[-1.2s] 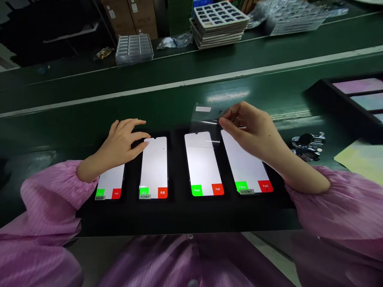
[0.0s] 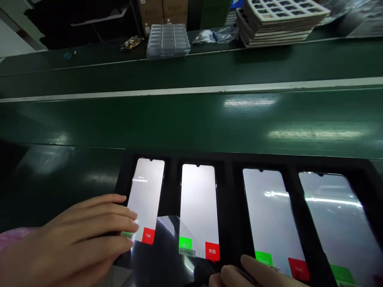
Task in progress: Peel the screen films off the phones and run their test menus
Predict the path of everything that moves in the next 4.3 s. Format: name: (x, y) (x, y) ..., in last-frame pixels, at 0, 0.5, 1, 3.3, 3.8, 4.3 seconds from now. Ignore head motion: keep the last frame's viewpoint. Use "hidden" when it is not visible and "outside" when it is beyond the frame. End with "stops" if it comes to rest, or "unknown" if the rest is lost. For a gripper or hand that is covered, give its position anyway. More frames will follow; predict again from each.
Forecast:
clear screen film with white label: (144, 199) (144, 199) (144, 199) (144, 199) (148, 146) (152, 137)

